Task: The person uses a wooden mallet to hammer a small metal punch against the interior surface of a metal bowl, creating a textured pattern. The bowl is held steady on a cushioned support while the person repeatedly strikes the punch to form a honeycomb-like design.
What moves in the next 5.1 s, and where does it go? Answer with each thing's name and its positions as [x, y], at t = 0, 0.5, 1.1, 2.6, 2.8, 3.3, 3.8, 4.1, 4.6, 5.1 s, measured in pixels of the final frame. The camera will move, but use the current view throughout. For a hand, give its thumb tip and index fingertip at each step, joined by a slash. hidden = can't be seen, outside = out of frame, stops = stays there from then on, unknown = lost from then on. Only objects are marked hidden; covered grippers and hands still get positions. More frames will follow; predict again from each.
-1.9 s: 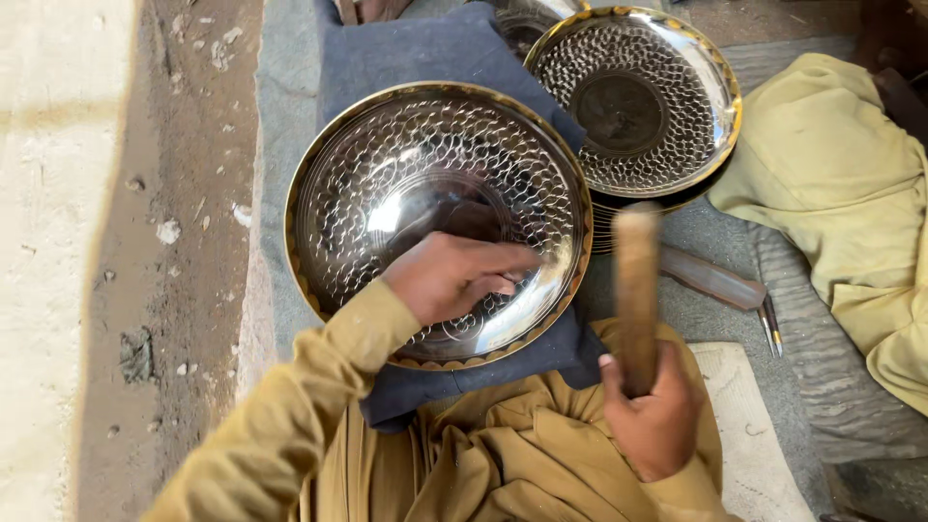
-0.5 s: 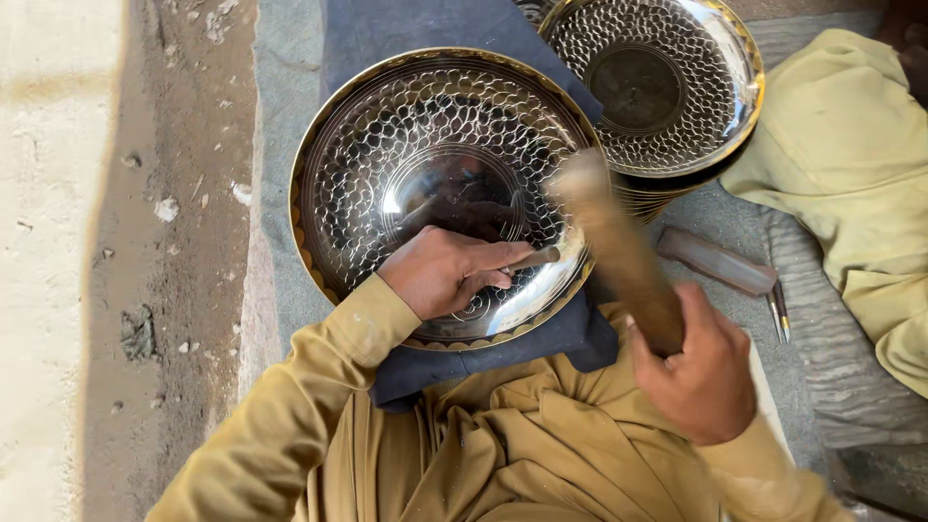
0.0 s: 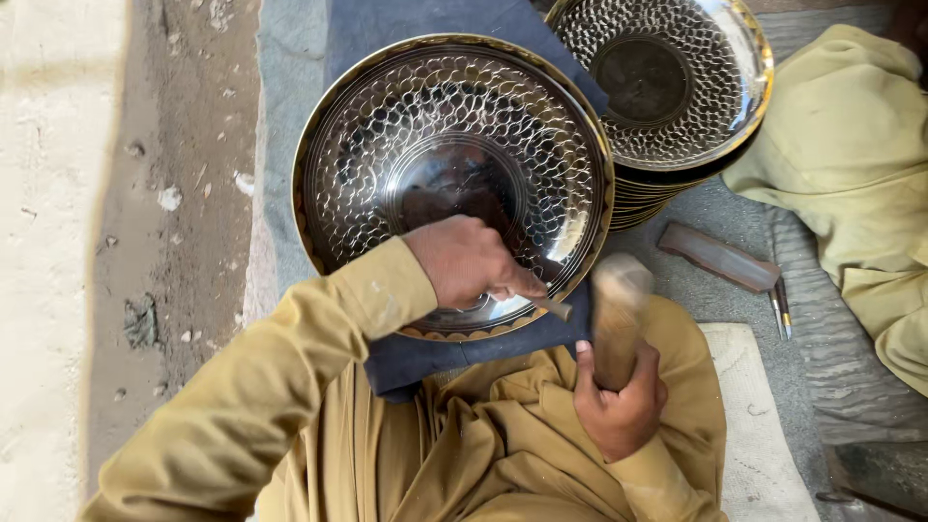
wooden mallet stick: [618, 326] [680, 255] [507, 216] [635, 247] [572, 229] [495, 231] [555, 280] [575, 280] [570, 299] [555, 257]
small metal punch: [542, 302] [513, 251] [446, 251] [493, 248] [482, 253] [476, 257] [471, 261] [483, 268] [499, 264] [471, 257]
shiny gold-rimmed metal bowl: [452, 188] [443, 193] [438, 191] [443, 190] [438, 190] [446, 186] [442, 186] [434, 194] [445, 188] [443, 189]
left hand: [490, 283]/[543, 293] [471, 265]/[515, 234] [462, 265]/[454, 240] [470, 271]/[494, 234] [450, 271]/[483, 232] [456, 267]/[438, 241] [452, 280]/[481, 242] [459, 286]/[495, 256] [467, 286]/[512, 258] [456, 278]/[482, 240]
right hand: [576, 357]/[608, 341] [630, 318]/[664, 288] [632, 267]/[620, 220] [619, 314]/[649, 289] [614, 306]/[626, 264] [621, 280]/[607, 234] [604, 337]/[615, 296] [611, 348]/[616, 307] [557, 362]/[583, 349] [612, 327]/[619, 285]

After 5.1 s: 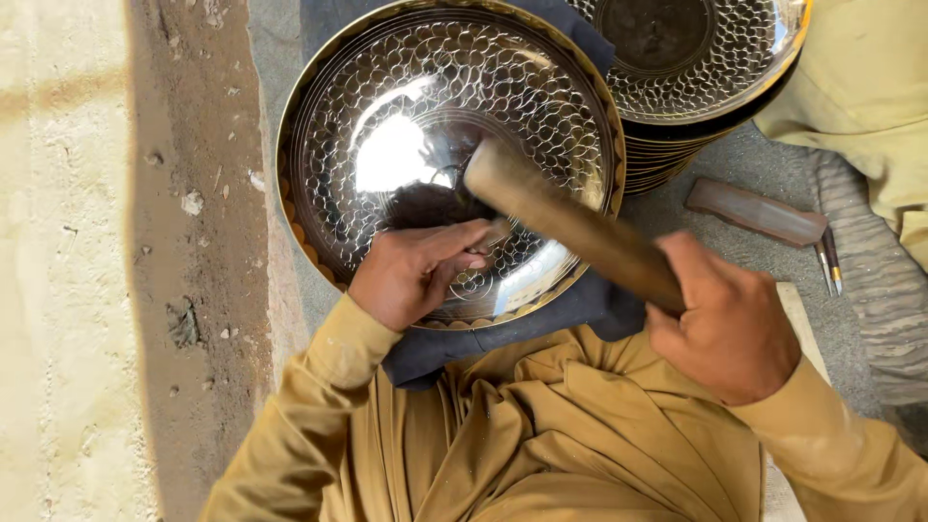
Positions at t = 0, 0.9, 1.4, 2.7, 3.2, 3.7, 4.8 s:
wooden mallet stick: [580, 229] [552, 230] [577, 264] [530, 220] [582, 210] [541, 201] [584, 286]
small metal punch: [486, 236] [499, 247] [506, 253] hidden hidden hidden hidden
left hand: [471, 260]/[495, 217] [464, 254]/[461, 221] [474, 270]/[509, 236] [440, 265]/[411, 257] [435, 270]/[398, 257] [452, 265]/[428, 247] [469, 278]/[492, 238]
right hand: [647, 304]/[655, 257] [639, 270]/[628, 213] [613, 332]/[631, 302] [565, 227]/[551, 201] [514, 238]/[531, 202] [572, 206]/[557, 174] [592, 351]/[616, 332]

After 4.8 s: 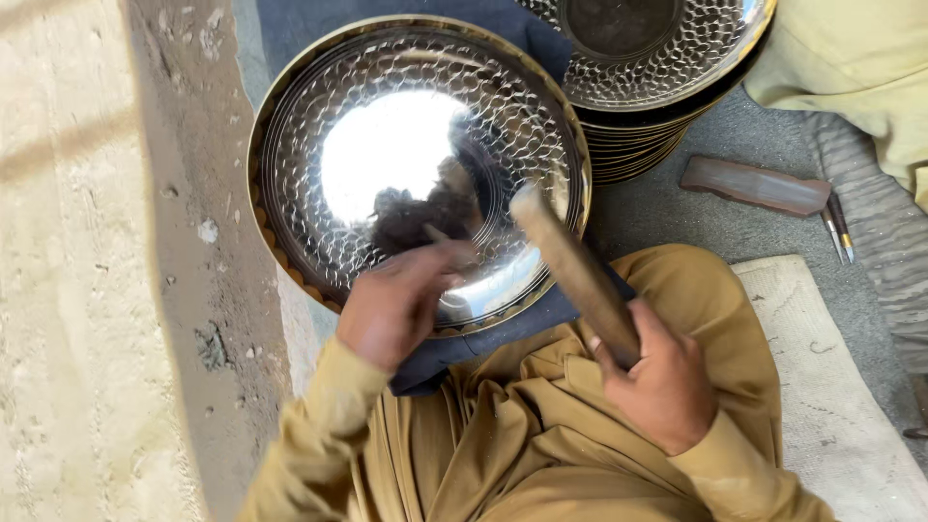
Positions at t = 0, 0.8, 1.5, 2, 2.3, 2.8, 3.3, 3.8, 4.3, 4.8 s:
wooden mallet stick: [577, 276] [444, 211] [518, 184] [527, 142] [566, 228] [618, 253] [612, 301] [605, 308] [527, 203] [613, 199]
small metal punch: hidden [383, 274] [398, 267] [429, 253] [441, 253] [489, 277] [496, 293] [503, 295] [398, 272] [404, 279]
shiny gold-rimmed metal bowl: [419, 175] [415, 178] [409, 182] [414, 178] [420, 171] [407, 183] [404, 189] [410, 178] [418, 175] [406, 180]
left hand: [452, 282]/[469, 240] [425, 280]/[399, 280] [442, 283]/[411, 263] [455, 284]/[438, 243] [457, 282]/[446, 237] [468, 297]/[501, 263] [477, 317]/[519, 288] [465, 306]/[508, 281] [443, 282]/[409, 279] [447, 288]/[414, 272]
right hand: [590, 343]/[614, 321] [484, 215]/[463, 179] [570, 199]/[552, 169] [643, 226]/[632, 167] [655, 258]/[628, 210] [623, 345]/[642, 315] [580, 348]/[617, 345] [588, 355]/[616, 340] [600, 271]/[599, 211] [553, 215]/[544, 186]

